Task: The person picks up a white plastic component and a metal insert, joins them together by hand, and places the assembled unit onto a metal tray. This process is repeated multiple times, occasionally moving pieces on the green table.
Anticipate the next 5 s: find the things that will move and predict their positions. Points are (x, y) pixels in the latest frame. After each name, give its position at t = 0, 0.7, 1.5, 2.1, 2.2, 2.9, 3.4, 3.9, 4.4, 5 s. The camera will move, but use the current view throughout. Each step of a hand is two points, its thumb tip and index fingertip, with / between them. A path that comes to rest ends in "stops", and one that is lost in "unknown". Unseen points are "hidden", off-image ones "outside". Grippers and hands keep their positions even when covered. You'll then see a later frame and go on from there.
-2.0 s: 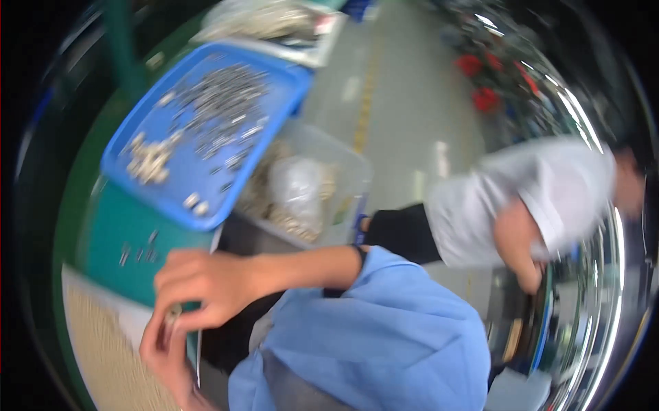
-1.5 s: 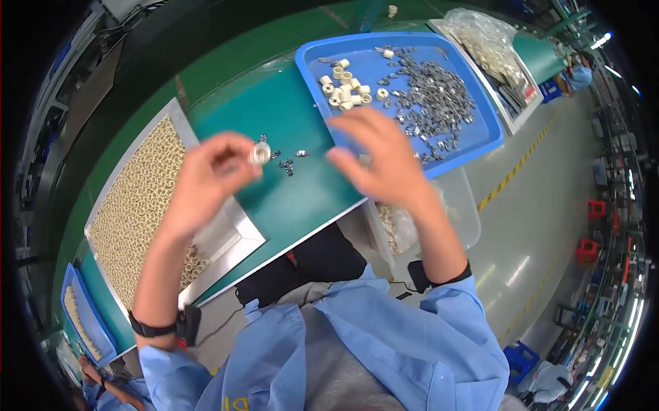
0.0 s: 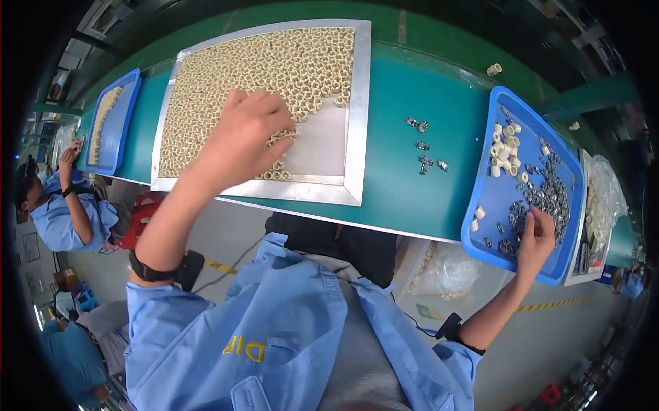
slotted white plastic housing: hidden hidden (299, 144) (338, 194) (341, 201) (341, 213) (334, 211) (354, 199) (371, 213) (390, 216)
small metal insert: hidden (494, 211) (442, 207) (361, 213) (361, 218) (356, 220) (358, 208) (359, 199) (377, 214) (402, 216)
white cylindrical plastic cap: (480, 213) (480, 213) (480, 213) (480, 213) (480, 213) (480, 213) (480, 213) (479, 210) (489, 205) (436, 211)
left hand: (288, 140)/(291, 132) (278, 138)/(277, 130) (286, 152)/(288, 148) (335, 206)/(341, 176) (335, 214)/(342, 180) (335, 225)/(346, 193) (333, 227)/(344, 195) (344, 206)/(357, 188) (364, 221)/(380, 201) (379, 225)/(398, 204)
right hand: (529, 216)/(531, 210) (497, 214)/(495, 196) (446, 216)/(442, 200) (358, 222)/(366, 204) (360, 225)/(369, 209) (355, 228)/(372, 217) (349, 226)/(367, 212) (486, 214)/(486, 199) (490, 214)/(487, 202) (449, 222)/(453, 201)

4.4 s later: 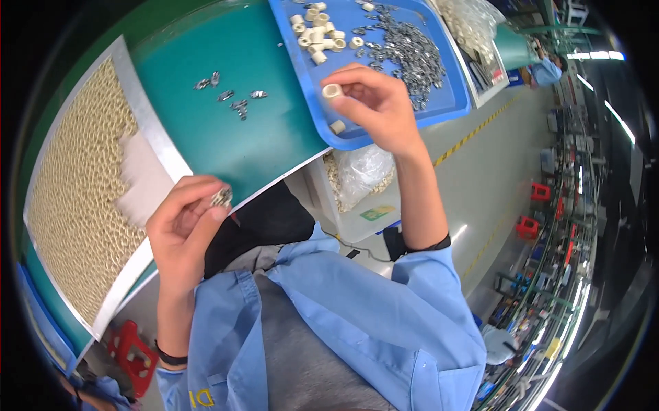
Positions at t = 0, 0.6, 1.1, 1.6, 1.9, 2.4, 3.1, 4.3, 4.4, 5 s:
slotted white plastic housing: (218, 199) (218, 193) (219, 209) (219, 215) (227, 210) (234, 146) (263, 147) (256, 179) (254, 182) (243, 188)
small metal insert: (223, 195) (235, 182) (236, 202) (237, 210) (243, 198) (253, 178) (267, 153) (271, 178) (269, 180) (260, 189)
white cylindrical plastic cap: (332, 92) (253, 150) (244, 193) (246, 204) (244, 205) (243, 145) (273, 141) (283, 169) (281, 173) (273, 181)
left hand: (219, 211)/(215, 182) (225, 208)/(219, 176) (221, 218)/(219, 195) (227, 227)/(232, 209) (229, 223)/(238, 210) (235, 160)/(234, 136) (259, 162)/(258, 144) (256, 194)/(249, 156) (256, 195)/(250, 160) (244, 206)/(243, 168)
right hand: (339, 100)/(326, 91) (275, 149)/(263, 125) (247, 187)/(253, 172) (251, 198)/(258, 189) (246, 194)/(259, 193) (241, 131)/(262, 134) (263, 118)/(288, 129) (283, 143)/(294, 143) (285, 149)/(295, 148) (279, 181)/(285, 158)

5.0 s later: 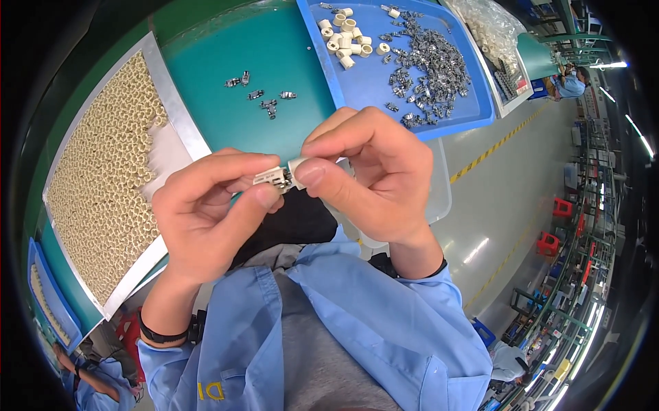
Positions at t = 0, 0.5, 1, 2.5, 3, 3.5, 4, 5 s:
slotted white plastic housing: (269, 179) (283, 145) (295, 121) hidden outside hidden hidden hidden
white cylindrical plastic cap: (298, 172) (307, 139) (312, 121) hidden outside hidden hidden hidden
slotted white plastic housing: hidden hidden hidden hidden hidden (154, 174) (204, 205) (207, 213)
small metal insert: hidden hidden hidden (412, 46) (333, 99) (269, 134) (219, 203) (211, 214)
left hand: (268, 198)/(270, 162) (269, 190)/(280, 160) (286, 135)/(295, 117) outside (148, 187)/(142, 181) (159, 188)/(155, 185) (215, 211)/(187, 180) (224, 222)/(201, 194)
right hand: (303, 175)/(310, 153) (284, 182)/(289, 163) (298, 134)/(307, 119) (410, 51)/(407, 47) (341, 109)/(341, 95) (285, 138)/(275, 124) (241, 204)/(232, 194) (228, 218)/(222, 206)

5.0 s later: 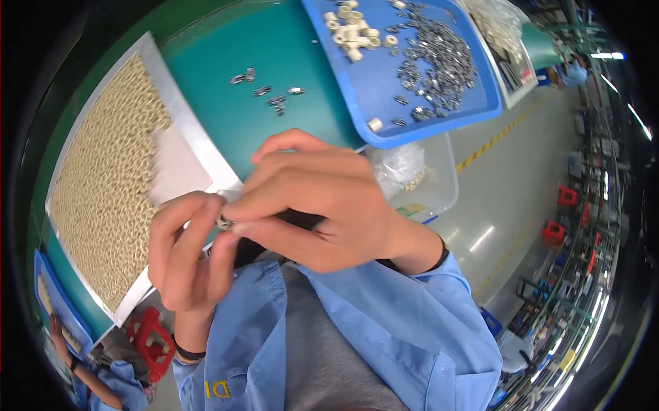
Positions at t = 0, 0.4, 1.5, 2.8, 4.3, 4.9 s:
slotted white plastic housing: (221, 220) (253, 229) (237, 199) (262, 186) (267, 97) outside
small metal insert: (227, 223) (261, 228) (234, 198) (271, 178) hidden hidden
white cylindrical plastic cap: (375, 124) (375, 124) (375, 124) (296, 157) (273, 90) outside
left hand: (239, 227)/(214, 201) (266, 229)/(242, 204) (237, 212)/(226, 186) (272, 193)/(258, 166) (263, 109)/(264, 97) outside
right hand: (245, 226)/(239, 214) (277, 234)/(272, 221) (323, 155)/(306, 136) (319, 152)/(307, 135) (334, 106)/(326, 79) (412, 73)/(416, 70)

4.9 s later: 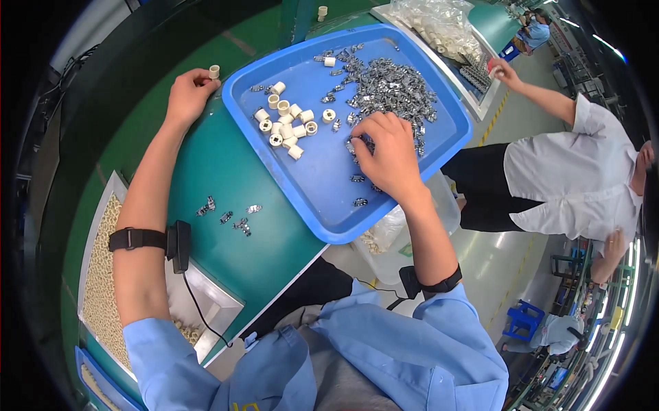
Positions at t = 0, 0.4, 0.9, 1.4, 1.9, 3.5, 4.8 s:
slotted white plastic housing: hidden hidden hidden (165, 283) (222, 341) (242, 364) (253, 368)
small metal insert: hidden hidden (336, 161) (280, 261) (233, 348) (245, 370) (257, 369)
left hand: (217, 81)/(213, 77) (176, 104)/(173, 96) (163, 262)/(153, 254) (174, 289)/(161, 282) (228, 333)/(204, 335) (265, 365)/(231, 355) (271, 367)/(244, 368)
right hand: (360, 139)/(364, 135) (366, 134)/(366, 127) (343, 166)/(339, 155) (291, 262)/(279, 255) (243, 343)/(235, 338) (275, 373)/(280, 370) (281, 372)/(279, 366)

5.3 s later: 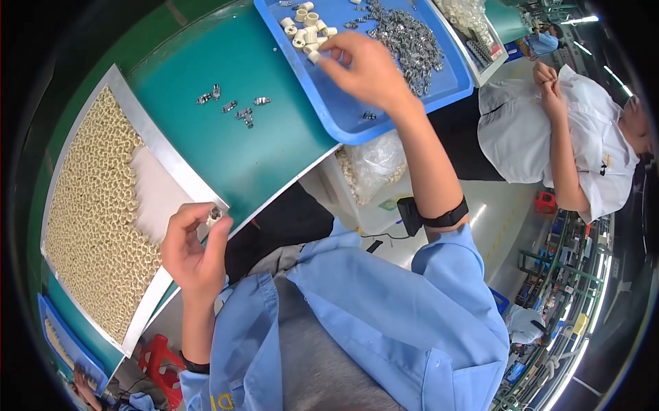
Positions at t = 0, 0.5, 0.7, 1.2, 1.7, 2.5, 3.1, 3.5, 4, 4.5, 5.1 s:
slotted white plastic housing: (214, 217) (208, 205) (217, 212) (239, 236) (225, 227) outside outside outside outside outside hidden
small metal insert: (216, 213) (214, 201) (222, 207) (238, 228) hidden hidden hidden hidden hidden hidden hidden
white cylindrical plastic cap: hidden hidden (289, 115) (251, 215) (232, 207) outside outside outside outside outside hidden
slotted white plastic housing: hidden hidden hidden hidden hidden hidden hidden hidden hidden (125, 193) (153, 217)
small metal insert: hidden hidden hidden hidden hidden hidden hidden hidden (354, 49) (318, 82) (285, 129)
left hand: (218, 220)/(208, 206) (211, 213)/(211, 190) (218, 221)/(206, 193) (232, 238)/(216, 226) (226, 228)/(213, 212) outside outside (129, 88)/(128, 73) (131, 189)/(121, 185) (128, 186)/(124, 184) (156, 227)/(147, 225)
right hand: (325, 60)/(329, 49) (323, 72)/(320, 62) (299, 115)/(290, 98) (245, 228)/(241, 206) (225, 221)/(229, 203) (380, 51)/(382, 42) (377, 48)/(378, 45) (384, 44)/(381, 32) (365, 65)/(358, 51) (330, 84)/(323, 73) (303, 133)/(294, 119)

